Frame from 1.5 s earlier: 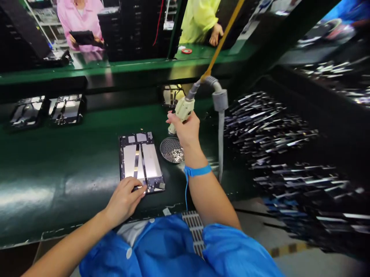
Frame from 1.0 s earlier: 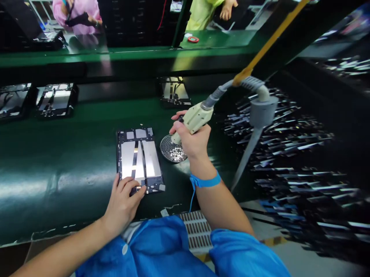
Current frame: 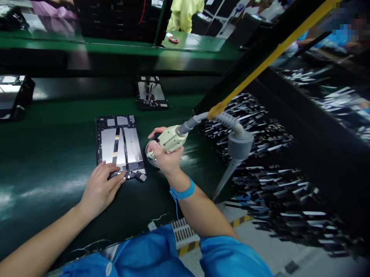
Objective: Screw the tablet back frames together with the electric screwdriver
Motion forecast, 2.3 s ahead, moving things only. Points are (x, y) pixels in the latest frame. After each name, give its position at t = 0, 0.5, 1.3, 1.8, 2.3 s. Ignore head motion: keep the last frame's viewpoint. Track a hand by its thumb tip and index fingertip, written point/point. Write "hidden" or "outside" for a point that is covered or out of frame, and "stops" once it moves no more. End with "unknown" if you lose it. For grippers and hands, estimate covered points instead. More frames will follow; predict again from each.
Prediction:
cream electric screwdriver: (171, 140) (172, 140) (154, 163) (149, 165) (180, 143)
right hand: (150, 141)/(154, 131) (152, 140)/(156, 132) (130, 170)/(132, 153) (121, 173)/(125, 157) (160, 140)/(165, 133)

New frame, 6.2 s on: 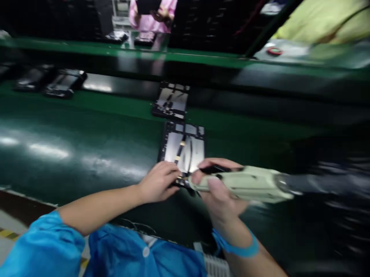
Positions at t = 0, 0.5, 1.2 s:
left hand: (182, 190)/(187, 178) (181, 191)/(189, 178) (171, 162)/(167, 158)

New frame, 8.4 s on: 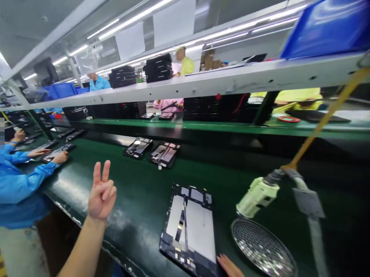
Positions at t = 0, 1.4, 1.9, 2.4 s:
black and silver tablet frame: (190, 227) (191, 234) (193, 228) (190, 235)
left hand: (108, 182)/(99, 164) outside/(185, 276) outside/(188, 266) (184, 276)/(188, 271)

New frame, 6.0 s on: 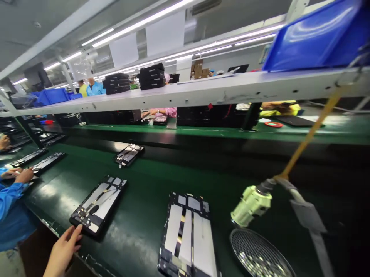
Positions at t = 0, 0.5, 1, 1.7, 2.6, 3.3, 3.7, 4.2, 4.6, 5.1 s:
cream electric screwdriver: (251, 205) (251, 205) (251, 205) (273, 228) (265, 232) (214, 220) (214, 224) (269, 237) (267, 235) (272, 235)
black and silver tablet frame stack: (99, 204) (124, 187) stops
left hand: (78, 225)/(75, 226) outside (173, 274)/(183, 273) (182, 245)/(189, 244) (183, 246)/(191, 245) (185, 246)/(193, 246) (181, 244)/(191, 246) (183, 246)/(190, 245) (183, 246)/(190, 246) (188, 254)/(192, 239)

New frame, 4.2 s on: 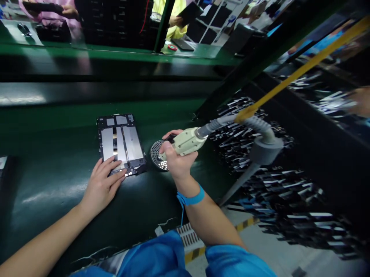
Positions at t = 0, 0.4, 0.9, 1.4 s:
cream electric screwdriver: (185, 142) (183, 141) (195, 142) (146, 155)
left hand: (121, 176)/(126, 172) (121, 176)/(126, 172) (126, 179)/(127, 167) (128, 181)/(128, 166)
right hand: (165, 141)/(172, 134) (163, 141)/(168, 134) (169, 140)/(176, 132) (122, 159)/(127, 146)

